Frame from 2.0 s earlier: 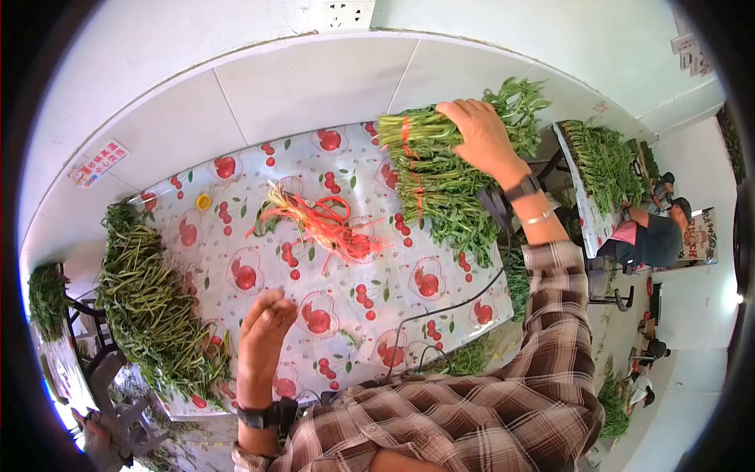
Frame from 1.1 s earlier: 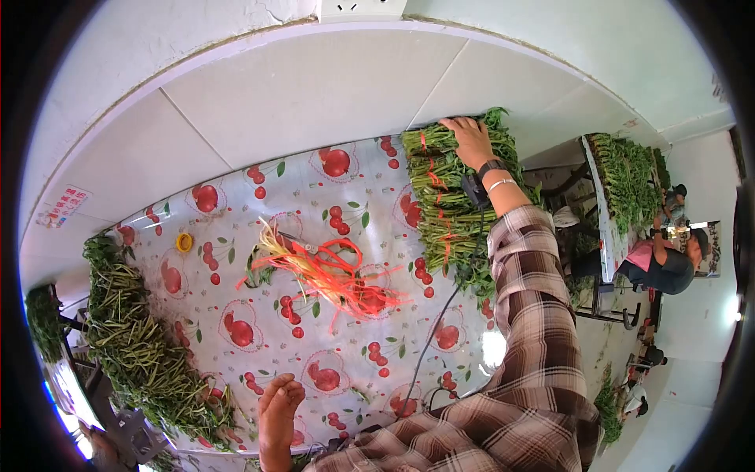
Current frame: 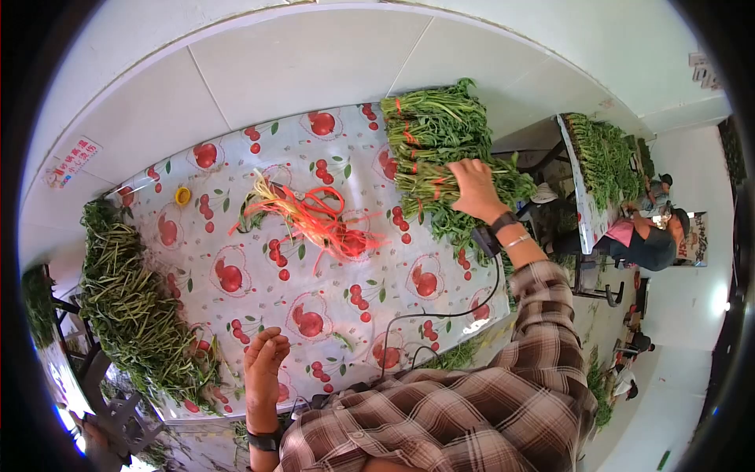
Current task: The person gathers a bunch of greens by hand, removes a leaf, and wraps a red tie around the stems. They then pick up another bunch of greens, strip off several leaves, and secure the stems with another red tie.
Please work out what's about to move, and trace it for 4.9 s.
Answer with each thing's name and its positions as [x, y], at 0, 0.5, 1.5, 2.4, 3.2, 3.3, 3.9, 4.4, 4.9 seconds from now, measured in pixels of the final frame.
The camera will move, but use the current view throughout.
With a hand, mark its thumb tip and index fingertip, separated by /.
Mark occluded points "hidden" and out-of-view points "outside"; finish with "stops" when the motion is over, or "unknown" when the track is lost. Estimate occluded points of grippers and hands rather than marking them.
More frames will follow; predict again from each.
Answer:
bundle of greens with red tie: [460, 185] [454, 126] [443, 122] stops
left hand: [269, 343]/[274, 331] [269, 333]/[273, 322] [273, 329]/[277, 320] [273, 331]/[277, 322] [275, 330]/[278, 321] [276, 330]/[279, 321] [282, 326]/[286, 318] [285, 326]/[289, 318] [283, 332]/[287, 323]
right hand: [459, 199]/[450, 168] [445, 135]/[425, 111] [433, 133]/[411, 110] [361, 136]/[359, 115] [423, 167]/[423, 152] [420, 168]/[421, 148] [420, 181]/[418, 159] [454, 212]/[470, 195] [450, 208]/[469, 186]

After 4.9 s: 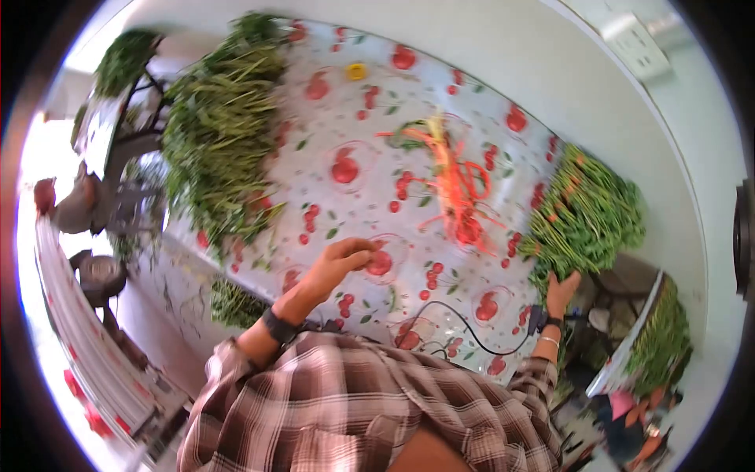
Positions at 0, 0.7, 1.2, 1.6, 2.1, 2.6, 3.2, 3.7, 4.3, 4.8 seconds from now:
untied bunch of leafy greens: hidden [269, 241] [269, 241] [263, 228] [273, 231] [255, 234] [196, 261] [174, 260] [208, 235] [193, 256]
left hand: [369, 255]/[376, 249] [243, 249]/[246, 241] [259, 253]/[267, 249] [263, 253]/[255, 231] [276, 238]/[274, 226] [263, 237]/[260, 230] [204, 256]/[201, 250] [166, 252]/[167, 246] [219, 222]/[218, 211] [191, 227]/[205, 228]
right hand: [551, 272]/[576, 268] [485, 253]/[489, 244] [316, 226]/[314, 215] [291, 216]/[287, 210] [291, 232]/[289, 224] [285, 204]/[286, 197] [236, 213]/[244, 202] [240, 211]/[248, 205] [214, 222]/[220, 212] [149, 238]/[152, 192]

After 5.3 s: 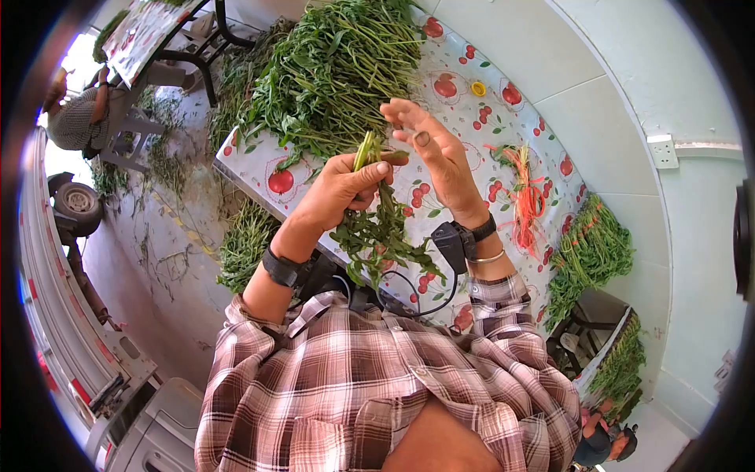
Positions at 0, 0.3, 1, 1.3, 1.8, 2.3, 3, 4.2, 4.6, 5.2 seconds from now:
untied bunch of leafy greens: [373, 203] [367, 192] [370, 208] [367, 213] [358, 215] [341, 256] [346, 222] [342, 214] [347, 219] [357, 224]
left hand: [387, 159]/[397, 168] [378, 152]/[387, 143] [368, 163]/[383, 167] [376, 169]/[390, 171] [362, 171]/[374, 182] [367, 217]/[367, 226] [356, 186]/[365, 162] [343, 175]/[349, 166] [361, 192]/[365, 185] [369, 194]/[372, 194]
right hand: [415, 133]/[399, 101] [373, 194]/[363, 189] [385, 186]/[370, 202] [375, 200]/[366, 207] [402, 176]/[391, 149] [363, 177]/[354, 166] [363, 180]/[367, 180] [357, 167]/[354, 156] [347, 170]/[342, 144] [360, 180]/[352, 161]

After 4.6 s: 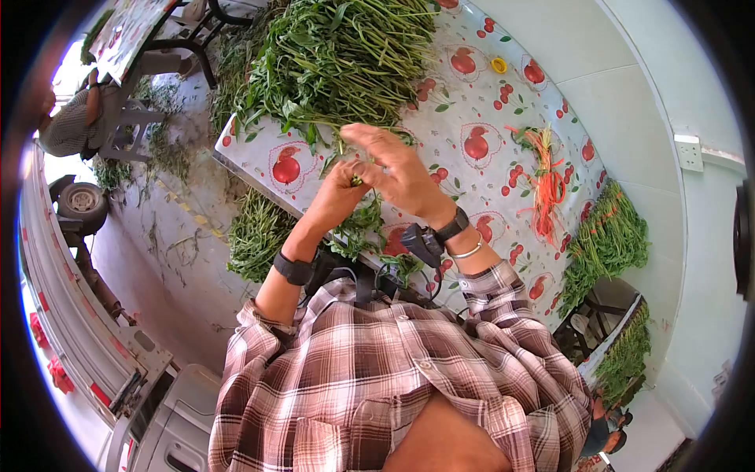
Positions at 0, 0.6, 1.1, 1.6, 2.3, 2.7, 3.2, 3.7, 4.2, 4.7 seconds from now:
untied bunch of leafy greens: [360, 214] [370, 219] [371, 230] [358, 229] [366, 212] [328, 196] [325, 197] [359, 190] stops
left hand: [374, 184]/[379, 176] [383, 186]/[386, 185] [382, 199]/[383, 192] [370, 198]/[363, 197] [371, 188]/[384, 160] [326, 176]/[322, 163] [325, 176]/[322, 158] [359, 181]/[376, 156] [351, 177]/[363, 154] [354, 165]/[359, 152]
right hand: [358, 169]/[351, 137] [374, 177]/[364, 156] [382, 194]/[374, 189] [389, 139]/[393, 125] [382, 178]/[389, 177] [346, 148]/[359, 146] [359, 152]/[366, 150] [384, 168]/[383, 172] [364, 144]/[361, 141] [369, 155]/[367, 150]

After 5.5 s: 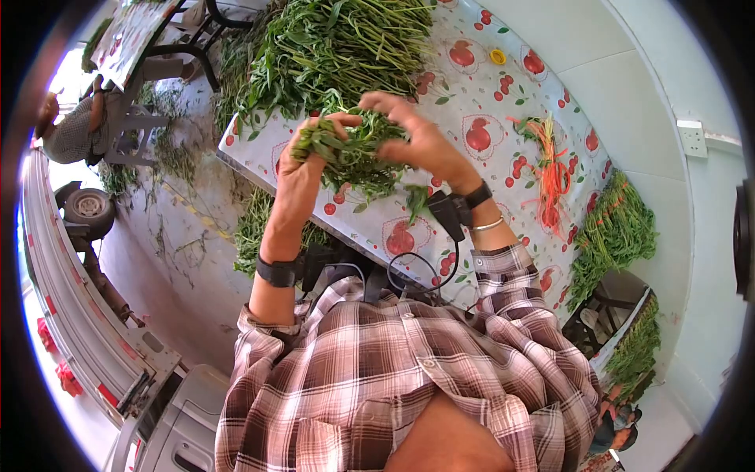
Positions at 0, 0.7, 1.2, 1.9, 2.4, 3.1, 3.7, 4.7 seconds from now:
untied bunch of leafy greens: [348, 151] [238, 188] [347, 184] [367, 206] [378, 237] [385, 239] [377, 217] [395, 241]
small green leaf sprig: hidden hidden [404, 134] [369, 188] [446, 131] hidden hidden hidden
left hand: [327, 131]/[341, 138] [134, 200]/[146, 197] [358, 164]/[358, 141] [381, 182]/[380, 186] [398, 208]/[396, 205] [406, 208]/[405, 206] [397, 200]/[406, 187] [409, 219]/[416, 217]
right hand: [376, 147]/[368, 107] [398, 160]/[393, 151] [398, 149]/[387, 129] [382, 188]/[368, 165] [457, 127]/[451, 119] [415, 182]/[377, 139] [363, 238]/[357, 223] [383, 221]/[344, 178]

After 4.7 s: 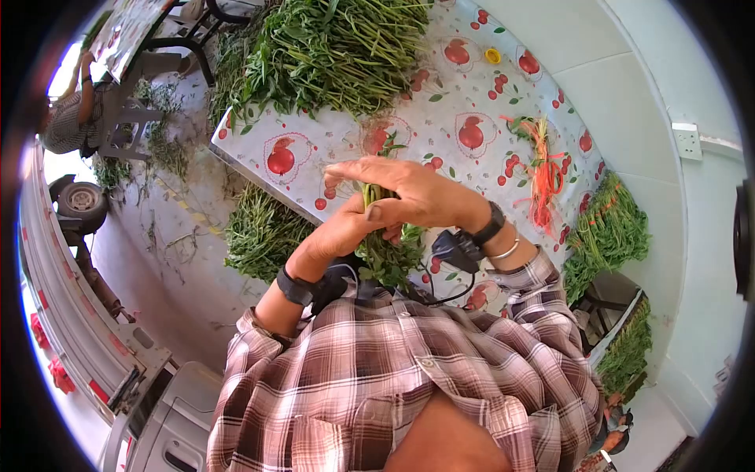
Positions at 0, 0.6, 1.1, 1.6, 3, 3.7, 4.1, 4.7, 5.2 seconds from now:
untied bunch of leafy greens: [383, 230] [349, 204] [269, 198] [292, 193] [321, 185] [318, 170] [369, 159] [426, 170] [451, 233]
left hand: [398, 208]/[405, 207] [331, 157]/[342, 165] [214, 164]/[227, 166] [265, 153]/[275, 155] [332, 160]/[330, 159] [332, 143]/[330, 138] [385, 148]/[405, 130] [441, 159]/[439, 141] [481, 211]/[479, 194]
right hand: [371, 206]/[334, 165] [358, 218]/[331, 175] [366, 119]/[376, 103] [377, 109]/[380, 105] [357, 115]/[372, 95] [386, 113]/[395, 113] [403, 156]/[407, 146] [473, 174]/[469, 159] [490, 210]/[486, 209]

